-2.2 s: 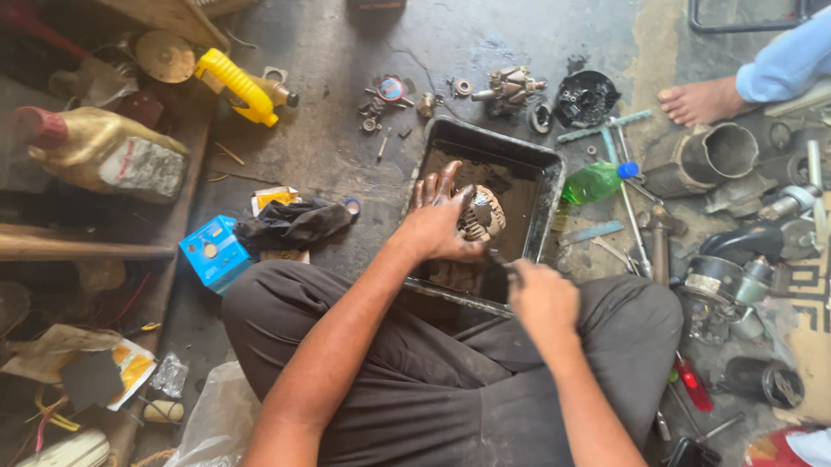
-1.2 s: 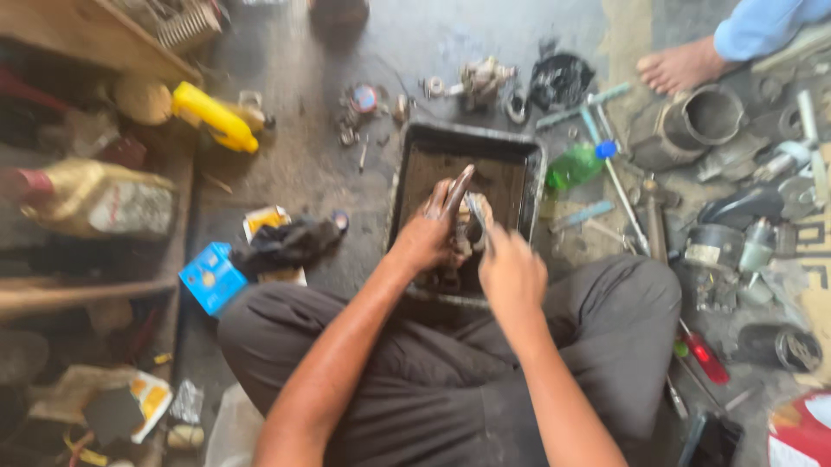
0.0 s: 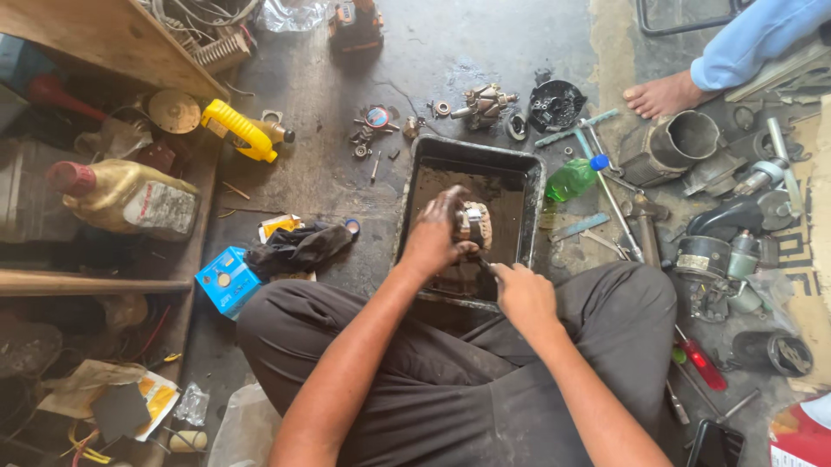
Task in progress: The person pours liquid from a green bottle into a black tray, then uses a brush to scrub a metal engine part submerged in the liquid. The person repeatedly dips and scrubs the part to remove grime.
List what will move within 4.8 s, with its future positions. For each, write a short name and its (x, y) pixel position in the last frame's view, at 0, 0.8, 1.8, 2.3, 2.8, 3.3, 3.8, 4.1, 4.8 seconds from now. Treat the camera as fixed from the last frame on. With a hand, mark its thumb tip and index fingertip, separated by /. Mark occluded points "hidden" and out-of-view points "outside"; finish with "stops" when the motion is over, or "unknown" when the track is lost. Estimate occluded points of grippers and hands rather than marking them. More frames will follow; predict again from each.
dark-handled scrub brush: (488, 266) (493, 234) (492, 255) (505, 234) (491, 234) (492, 256) (491, 250) (482, 259) (490, 251)
left hand: (474, 249)/(456, 190) (475, 242)/(461, 191) (460, 249)/(468, 193) (452, 231)/(456, 204) (446, 230)/(454, 206) (445, 228)/(454, 205) (445, 226)/(448, 202) (457, 235)/(444, 200) (465, 245)/(442, 205)
right hand: (511, 272)/(506, 263) (494, 256)/(493, 241) (505, 262)/(504, 248) (509, 252)/(508, 240) (492, 252)/(490, 240) (490, 252)/(489, 238) (496, 249)/(497, 234) (505, 272)/(500, 264) (491, 259)/(491, 236)

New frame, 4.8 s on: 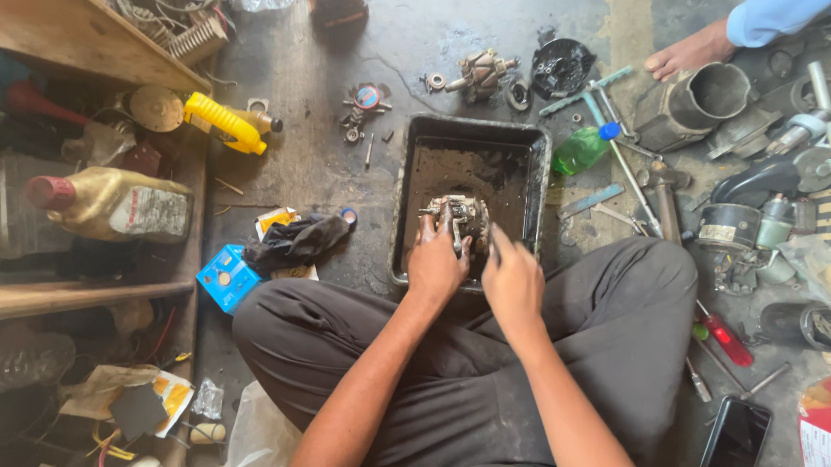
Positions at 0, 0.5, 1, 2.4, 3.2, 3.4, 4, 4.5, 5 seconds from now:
round metal alternator housing: (462, 224) (468, 224) (463, 223) (456, 215) stops
dark-handled scrub brush: (493, 245) (496, 253) (506, 256) (500, 241) (504, 249) (491, 265) (490, 275) (495, 246) (476, 254)
left hand: (468, 239)/(442, 197) (473, 241)/(452, 198) (455, 244)/(454, 201) (470, 248)/(454, 192) (470, 248)/(443, 189) (474, 255)/(442, 190) (471, 247)/(439, 180) (474, 244)/(437, 185) (471, 249)/(439, 189)
right hand: (495, 254)/(494, 229) (492, 254)/(492, 230) (524, 263)/(519, 252) (506, 251)/(507, 234) (510, 266)/(510, 253) (497, 273)/(494, 260) (491, 274)/(487, 264) (498, 264)/(498, 245) (470, 262)/(466, 244)

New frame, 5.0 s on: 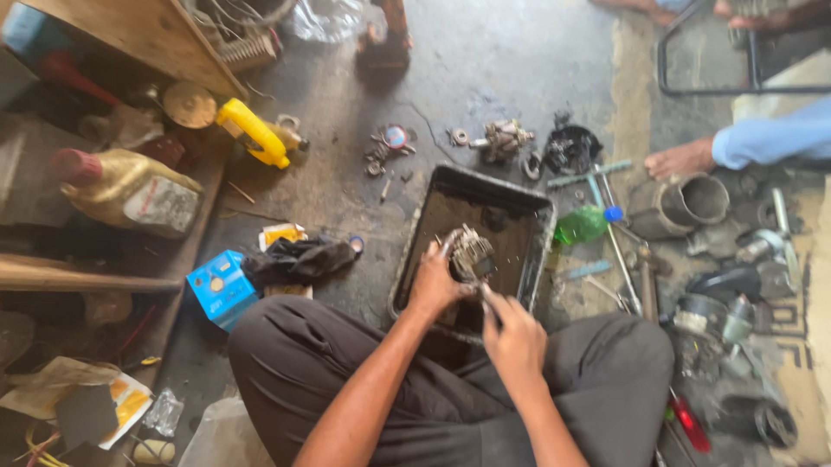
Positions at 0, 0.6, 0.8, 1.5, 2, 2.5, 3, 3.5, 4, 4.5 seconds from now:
dark-handled scrub brush: (490, 298) (481, 308) (509, 277) (503, 310) (511, 304) (508, 294) (500, 295) (504, 277) (504, 272) (539, 274)
left hand: (476, 294)/(457, 233) (472, 302)/(457, 230) (481, 287)/(454, 225) (484, 293)/(463, 226) (486, 292)/(470, 231) (486, 296)/(471, 234) (479, 295)/(465, 223) (483, 294)/(464, 219) (480, 298)/(467, 224) (488, 289)/(475, 227)
right hand: (483, 305)/(481, 288) (497, 323)/(488, 305) (525, 308)/(522, 289) (506, 311)/(505, 295) (507, 306)/(508, 290) (524, 315)/(524, 304) (493, 295)/(493, 276) (497, 283)/(503, 263) (504, 279)/(506, 263) (535, 294)/(536, 278)

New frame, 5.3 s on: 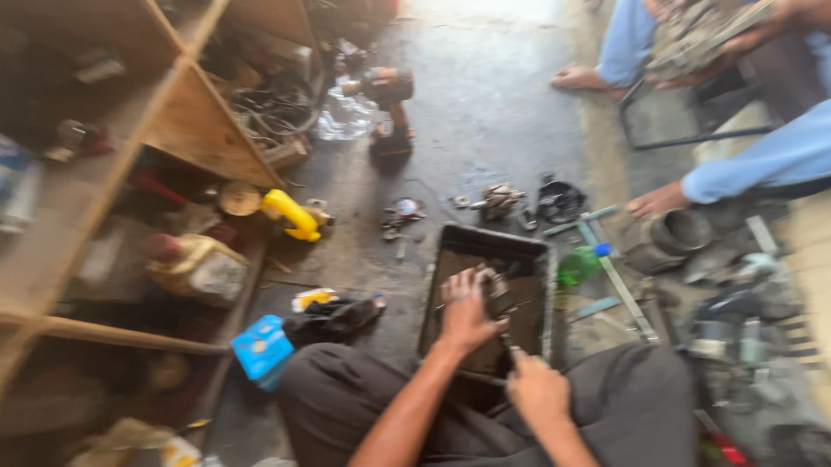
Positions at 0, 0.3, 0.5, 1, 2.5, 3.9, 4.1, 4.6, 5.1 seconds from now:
round metal alternator housing: (491, 292) (491, 287) (497, 286) (493, 290) (489, 299) (479, 302) stops
dark-handled scrub brush: (509, 348) (498, 357) (504, 352) (526, 326) (513, 315) (502, 332) (500, 330) (489, 347) (500, 312)
left hand: (502, 325)/(477, 273) (499, 320)/(483, 270) (502, 322)/(486, 273) (493, 326)/(480, 273) (495, 328)/(482, 278) (488, 335)/(467, 277) (492, 330)/(466, 275) stops
right hand: (509, 373)/(510, 349) (507, 367)/(506, 351) (506, 366)/(508, 352) (529, 327)/(529, 309) (515, 329)/(518, 306) (502, 339)/(502, 321) (502, 336)/(505, 319) (495, 357)/(496, 346) (500, 323)/(503, 309)

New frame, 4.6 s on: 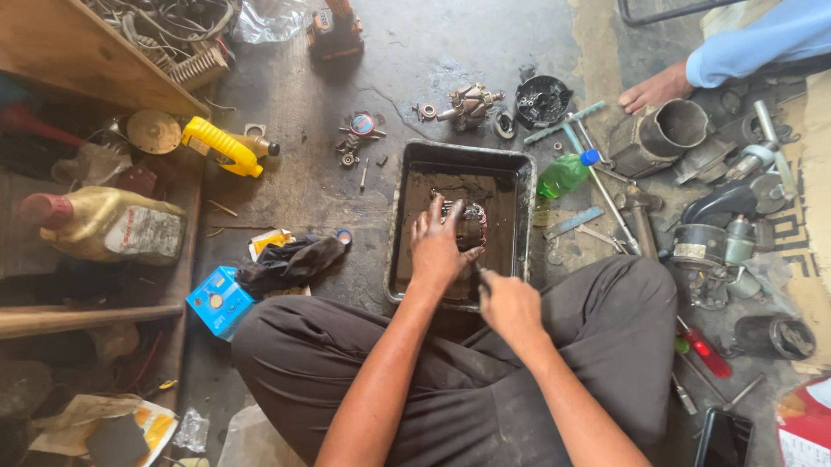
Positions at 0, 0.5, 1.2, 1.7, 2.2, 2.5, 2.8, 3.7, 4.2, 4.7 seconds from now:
dark-handled scrub brush: (482, 276) (490, 242) (489, 232) (477, 218) (489, 243) (507, 253) (493, 285) (483, 247) (497, 257) (513, 248)
left hand: (483, 255)/(457, 199) (486, 253)/(448, 199) (480, 261)/(457, 198) (476, 260)/(454, 201) (467, 255)/(466, 210) (454, 252)/(460, 210) (480, 261)/(450, 219) (480, 259)/(454, 220) (475, 250)/(447, 210) (485, 247)/(430, 188)
right hand: (489, 287)/(490, 274) (490, 255)/(493, 238) (487, 239)/(489, 225) (481, 233)/(482, 222) (487, 252)/(491, 238) (510, 265)/(516, 253) (495, 291)/(494, 275) (485, 255)/(483, 239) (503, 266)/(505, 257) (511, 263)/(515, 246)

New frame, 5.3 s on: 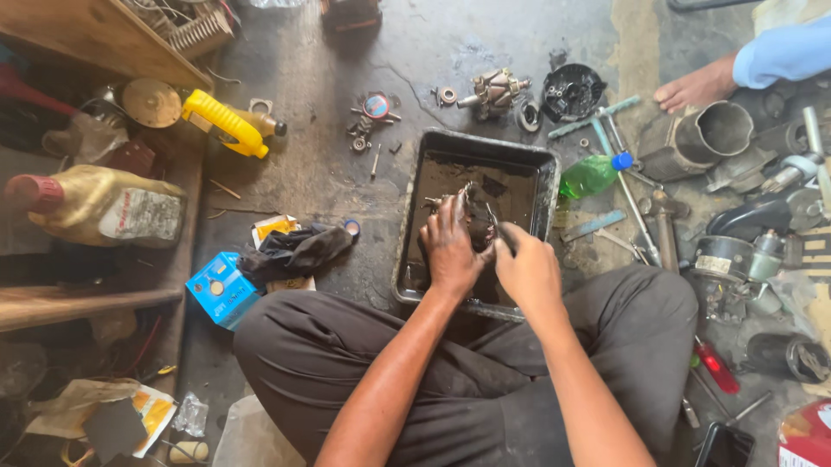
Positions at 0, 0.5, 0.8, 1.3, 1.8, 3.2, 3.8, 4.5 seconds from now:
dark-handled scrub brush: (499, 230) (505, 217) (501, 276) (504, 240) (506, 246) (509, 259) (502, 255) (528, 259)
left hand: (497, 248)/(459, 197) (493, 246)/(456, 199) (492, 247)/(452, 203) (493, 247)/(462, 203) (491, 245)/(463, 202) (469, 235)/(448, 204) stops
right hand: (500, 246)/(504, 227) (506, 224)/(509, 207) (505, 286)/(505, 271) (499, 256)/(503, 233) (499, 252)/(500, 230) (513, 258)/(517, 239) (500, 253)/(501, 233) (528, 271)/(527, 261)

